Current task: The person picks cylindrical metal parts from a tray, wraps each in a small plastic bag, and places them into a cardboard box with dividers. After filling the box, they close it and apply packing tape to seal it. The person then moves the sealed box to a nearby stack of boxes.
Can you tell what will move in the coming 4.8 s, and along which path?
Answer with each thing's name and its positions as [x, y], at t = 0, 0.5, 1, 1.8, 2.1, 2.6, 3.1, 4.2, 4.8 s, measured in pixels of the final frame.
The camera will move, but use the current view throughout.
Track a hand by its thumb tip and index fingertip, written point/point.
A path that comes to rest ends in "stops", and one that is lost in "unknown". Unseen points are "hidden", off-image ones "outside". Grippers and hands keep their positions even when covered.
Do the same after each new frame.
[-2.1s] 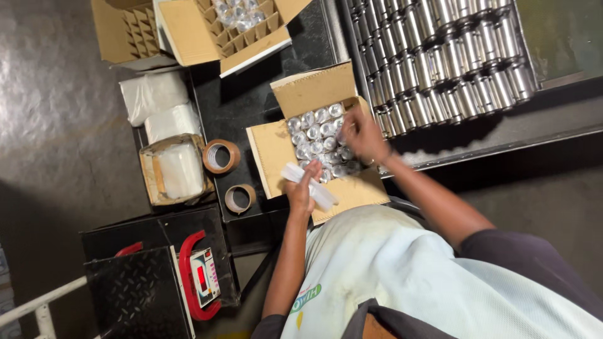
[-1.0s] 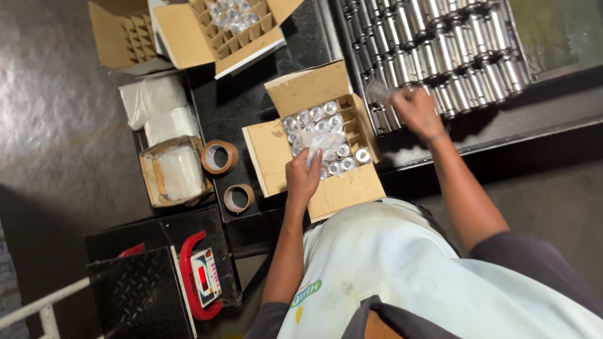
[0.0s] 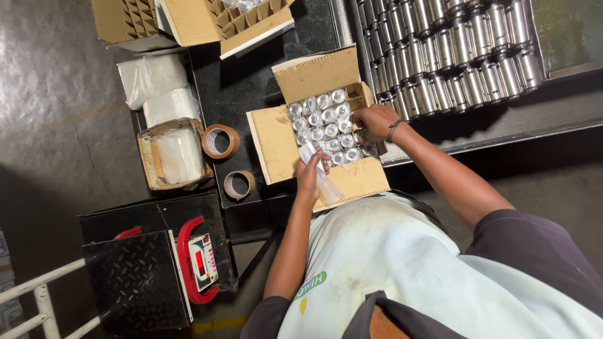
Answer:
shiny metal cylinder: hidden hidden [487, 85] [369, 154] [362, 121] stops
small clear plastic bag: [320, 174] [341, 159] [343, 145] [357, 161] [362, 123] [362, 118] stops
left hand: [318, 150]/[320, 148] [332, 147]/[329, 156] [332, 151]/[324, 162] [326, 143]/[333, 148] [325, 156]/[329, 162] [318, 168]/[318, 170] [311, 163]/[298, 151] [304, 166]/[289, 153] [274, 116]/[293, 90]
right hand: [364, 136]/[363, 125] [354, 150]/[357, 138] [444, 113]/[472, 97] [361, 152]/[356, 145] [360, 130]/[355, 118] [483, 23]/outside [394, 127]/[397, 105] [365, 172]/[366, 147] [339, 168]/[336, 144]

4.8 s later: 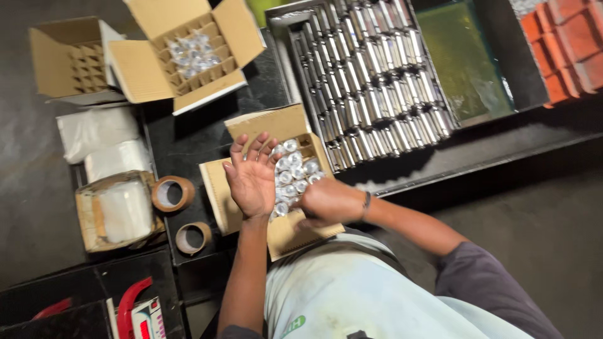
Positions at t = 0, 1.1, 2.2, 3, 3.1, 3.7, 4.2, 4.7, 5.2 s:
left hand: [227, 169]/[245, 144] [258, 215]/[240, 206] [257, 213]/[239, 208] [288, 207]/[286, 204] [300, 195]/[299, 193] [288, 218]/[288, 211] [160, 230]/[154, 230] [151, 215]/[128, 212] [137, 212]/[138, 197]
right hand: [292, 215]/[287, 192] [327, 224]/[318, 190] [315, 222]/[314, 208] [388, 170]/[390, 167] [388, 166]/[387, 163] [309, 200]/[310, 185] [314, 181]/[318, 186] [325, 184]/[329, 193] [328, 187]/[335, 196]

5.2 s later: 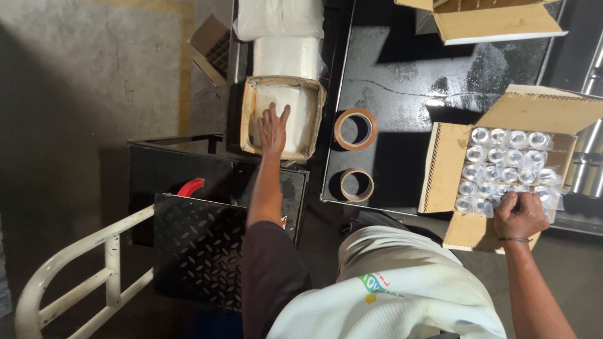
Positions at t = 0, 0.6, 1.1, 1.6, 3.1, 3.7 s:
bunch of small plastic bags: [285, 116] [285, 116] [285, 116] [285, 116] [293, 110] [479, 189]
left hand: [274, 118]/[282, 102] [288, 120]/[273, 118] [291, 119]/[267, 115] [276, 115]/[266, 116] [294, 120]/[288, 111] [444, 188]/[444, 179]
right hand: [512, 192]/[512, 204] [509, 192]/[506, 200] [495, 192]/[496, 198] [493, 190]/[492, 196] [476, 178]/[475, 180] [517, 206]/[494, 185]

